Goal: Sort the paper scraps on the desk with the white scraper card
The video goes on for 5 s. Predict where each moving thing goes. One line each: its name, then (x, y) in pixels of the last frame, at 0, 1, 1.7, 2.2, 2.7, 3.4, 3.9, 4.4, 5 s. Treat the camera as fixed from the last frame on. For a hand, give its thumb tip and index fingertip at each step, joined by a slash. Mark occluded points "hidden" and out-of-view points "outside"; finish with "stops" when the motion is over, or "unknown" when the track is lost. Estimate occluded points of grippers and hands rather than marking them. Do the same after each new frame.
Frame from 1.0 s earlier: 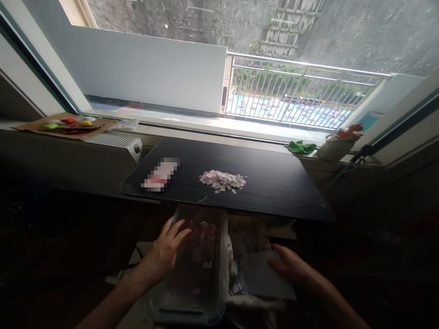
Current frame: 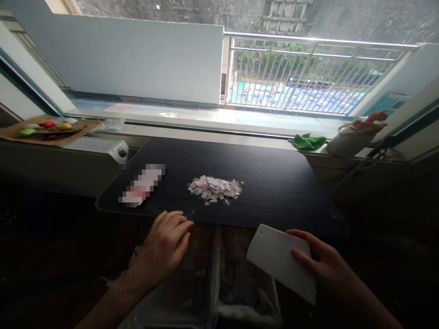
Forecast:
white scraper card: (281, 261) (228, 207) (232, 219) (241, 213) (229, 216) (242, 202) (242, 206) (242, 209) (248, 214)
white paper scrap: hidden hidden hidden hidden hidden (214, 199) (214, 209) (212, 209) (221, 211)
left hand: (185, 232)/(193, 225) (186, 215)/(194, 208) (180, 221)/(193, 211) (181, 221)/(193, 210) (181, 224)/(193, 211) (186, 220)/(198, 208) (202, 216)/(213, 208) (199, 222)/(212, 213) (200, 222)/(212, 215)
right hand: (289, 244)/(282, 234) (238, 203)/(239, 198) (243, 215)/(244, 208) (250, 208)/(251, 204) (240, 211)/(240, 207) (249, 202)/(252, 195) (251, 204)/(253, 197) (250, 207)/(251, 199) (257, 210)/(257, 203)

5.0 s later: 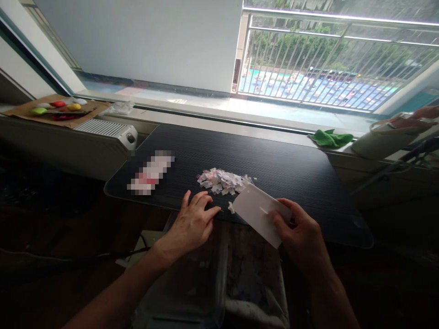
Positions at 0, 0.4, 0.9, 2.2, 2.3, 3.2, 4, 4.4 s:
white scraper card: (261, 214) (269, 216) (267, 208) (256, 199) (259, 198) (272, 209) (273, 213) (274, 213)
white paper scrap: (231, 207) (239, 212) (242, 218) hidden hidden hidden hidden hidden
white paper scrap: hidden hidden hidden (226, 198) (228, 202) (228, 202) (235, 210) (242, 218)
left hand: (208, 217)/(221, 210) (206, 216)/(216, 209) (224, 223)/(234, 214) (192, 198)/(197, 194) stops
right hand: (273, 211)/(272, 203) (281, 212)/(280, 204) (280, 205)/(277, 198) (265, 196)/(266, 189) (269, 196)/(270, 189) (282, 207)/(281, 198) (283, 209)/(283, 200) (286, 211)/(284, 202)

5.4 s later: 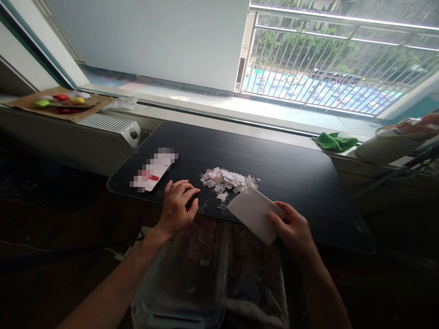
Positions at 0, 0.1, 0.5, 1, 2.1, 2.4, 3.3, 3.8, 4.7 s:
white scraper card: (255, 215) (251, 215) (253, 217) (247, 212) (246, 208) (246, 208) (246, 211) stops
left hand: (196, 198)/(200, 192) (196, 198)/(200, 192) (196, 198)/(200, 192) (196, 198)/(200, 192) (195, 200)/(202, 193) (202, 206)/(211, 198) (203, 217)/(214, 215) (211, 219)/(214, 211) (205, 204)/(207, 208)
right hand: (268, 211)/(267, 206) (263, 211)/(262, 206) (264, 211)/(265, 207) (261, 207)/(261, 202) (260, 212)/(259, 204) (261, 212)/(260, 203) (259, 211)/(258, 202) (262, 212)/(261, 205) (263, 213)/(261, 205)

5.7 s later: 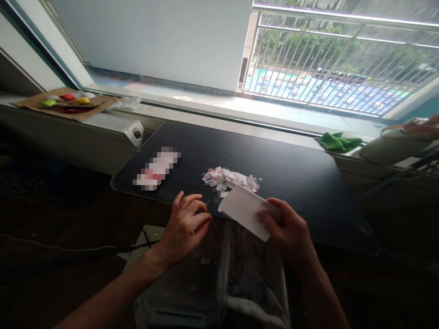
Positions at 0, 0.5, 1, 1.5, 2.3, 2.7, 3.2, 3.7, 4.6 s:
white scraper card: (248, 212) (278, 209) (278, 213) (243, 200) (246, 205) (246, 209) (242, 214) (232, 226) (273, 219)
left hand: (206, 218)/(212, 221) (209, 241)/(213, 246) (201, 231)/(208, 231) (195, 224)/(202, 222) (194, 223)/(201, 220) (200, 217)/(208, 211) (198, 219)/(209, 214) (186, 217)/(195, 211) (192, 218)/(201, 212)
right hand: (263, 212)/(262, 205) (294, 209)/(293, 203) (292, 210)/(286, 202) (255, 203)/(255, 194) (259, 205)/(258, 197) (260, 210)/(258, 201) (257, 212)/(256, 204) (246, 221)/(241, 212) (295, 223)/(291, 217)

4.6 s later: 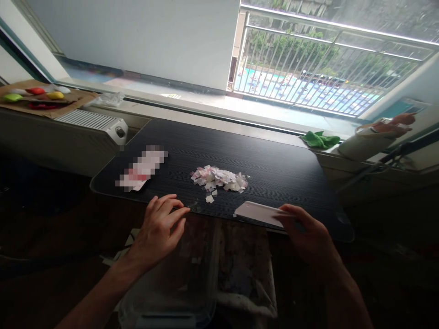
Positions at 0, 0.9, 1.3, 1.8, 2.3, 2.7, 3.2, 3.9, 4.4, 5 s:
white scraper card: (261, 214) (264, 211) (260, 214) (251, 206) (247, 205) (245, 204) (237, 202) (249, 206) (237, 200) (246, 196)
white paper scrap: (209, 199) (209, 199) (209, 199) (209, 199) (211, 199) (208, 204) (206, 204) (208, 203) (208, 201) (228, 211)
left hand: (181, 217)/(190, 211) (186, 214)/(194, 209) (195, 211)/(201, 210) (193, 233)/(191, 239) (207, 204)/(209, 202) (205, 203)/(205, 207) (197, 201)/(202, 199) (207, 199)/(206, 205) (199, 196)/(204, 197) (189, 204)/(194, 203)
right hand: (281, 216)/(277, 211) (273, 206)/(269, 200) (273, 211)/(270, 203) (263, 205)/(263, 197) (260, 204)/(260, 197) (258, 204)/(257, 198) (250, 202)/(249, 195) (262, 204)/(261, 196) (249, 200)/(249, 191) (261, 195)/(259, 187)

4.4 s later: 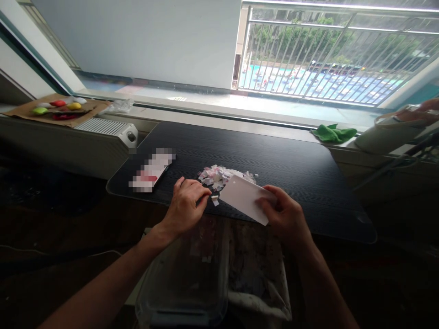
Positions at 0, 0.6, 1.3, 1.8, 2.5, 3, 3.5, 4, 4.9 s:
white scraper card: (246, 199) (254, 195) (274, 203) (279, 211) (252, 194) (258, 198) (278, 203) (275, 205) (233, 199)
white paper scrap: (215, 201) (236, 211) (257, 220) hidden hidden hidden hidden hidden hidden
white paper scrap: hidden (222, 192) (222, 192) (222, 192) (224, 200) (231, 200) (247, 209) (249, 217) hidden
left hand: (207, 196)/(212, 197) (198, 204)/(202, 203) (190, 208)/(194, 206) (192, 208)/(195, 206) (204, 212)/(212, 206) (224, 214)/(231, 207) (211, 213)/(216, 203) (195, 212)/(200, 203) (188, 213)/(193, 204)
right hand: (258, 199)/(257, 190) (270, 194)/(267, 185) (284, 199)/(281, 194) (289, 206)/(285, 197) (264, 192)/(262, 184) (270, 194)/(268, 186) (290, 201)/(288, 194) (287, 200)/(284, 194) (248, 198)/(241, 193)

